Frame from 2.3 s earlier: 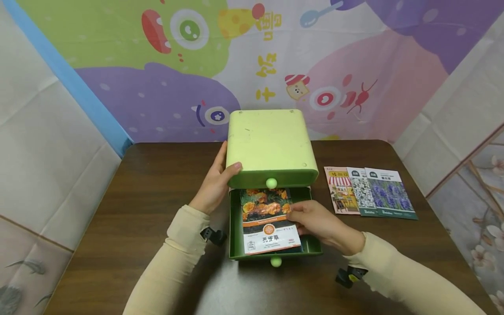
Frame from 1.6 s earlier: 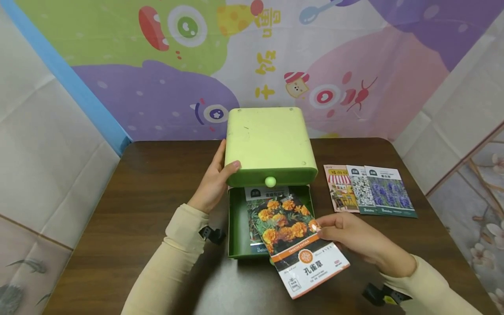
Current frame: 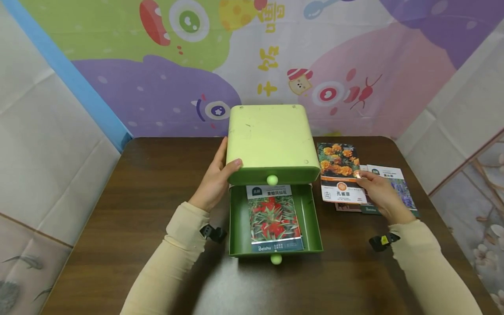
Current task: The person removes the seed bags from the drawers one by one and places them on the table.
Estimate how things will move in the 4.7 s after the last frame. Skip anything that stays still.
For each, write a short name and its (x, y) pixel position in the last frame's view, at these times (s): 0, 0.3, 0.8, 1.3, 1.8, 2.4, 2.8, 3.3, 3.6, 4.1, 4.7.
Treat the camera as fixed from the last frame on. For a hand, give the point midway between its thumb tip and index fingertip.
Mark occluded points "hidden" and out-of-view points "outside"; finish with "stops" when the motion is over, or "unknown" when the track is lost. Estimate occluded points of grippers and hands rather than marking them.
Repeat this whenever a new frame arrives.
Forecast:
orange marigold seed packet: (341, 172) (329, 182) (326, 185) stops
right hand: (348, 173) (336, 179) (328, 182) (327, 186) (328, 188) (330, 181) (333, 174) (333, 173) (311, 185) (285, 202) (282, 199)

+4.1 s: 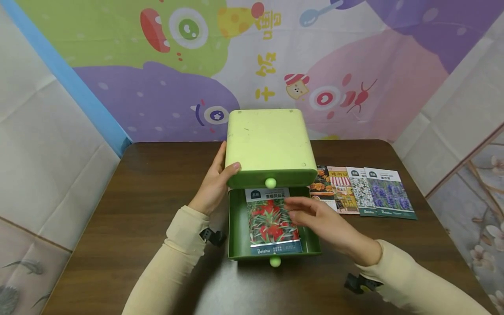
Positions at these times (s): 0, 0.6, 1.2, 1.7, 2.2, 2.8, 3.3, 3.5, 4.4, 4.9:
red balsam flower seed packet: (272, 220) (272, 220) (271, 220) (259, 221) (258, 221) (257, 221) (257, 220) (257, 220) (268, 217) (288, 239)

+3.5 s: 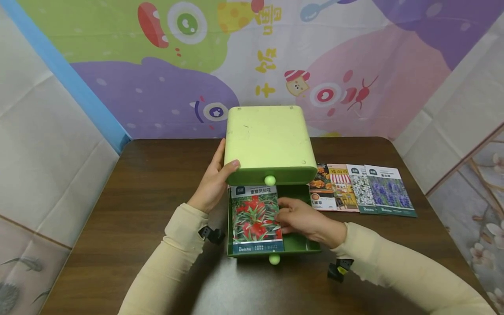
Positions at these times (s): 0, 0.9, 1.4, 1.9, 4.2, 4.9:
red balsam flower seed packet: (256, 218) (268, 215) (288, 237) (312, 237) (401, 191) (397, 189)
right hand: (273, 206) (283, 201) (299, 216) (328, 210) (409, 186) (409, 193)

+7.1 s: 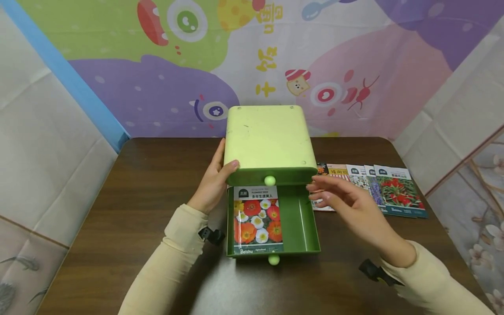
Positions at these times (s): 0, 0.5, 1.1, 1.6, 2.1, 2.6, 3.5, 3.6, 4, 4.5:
multicolored poppy seed packet: (257, 219) (257, 219) (257, 219) (255, 219) (256, 219) (255, 218) (259, 215) (261, 216) (277, 226) (303, 247)
right hand: (312, 185) (280, 198) (281, 200) (279, 199) (278, 196) (271, 209) (273, 207) (275, 208) (291, 213) (317, 226)

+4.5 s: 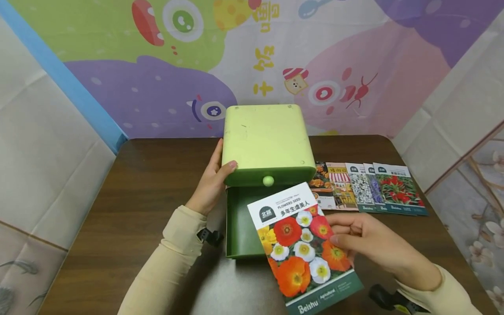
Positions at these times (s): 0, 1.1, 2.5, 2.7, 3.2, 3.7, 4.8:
multicolored poppy seed packet: (302, 248) (366, 184) (337, 229) stops
right hand: (316, 225) (378, 185) (348, 227) (347, 227) (348, 221) (330, 212) (278, 270)

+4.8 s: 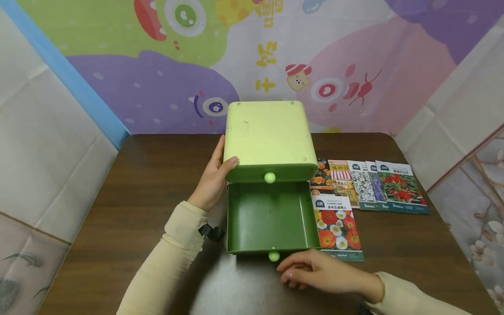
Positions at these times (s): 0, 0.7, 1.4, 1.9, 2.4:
green lower drawer with round knob: (273, 220) (273, 220) (270, 203) (269, 190) hidden
right hand: (278, 266) (270, 254) (264, 232) (264, 211) unknown

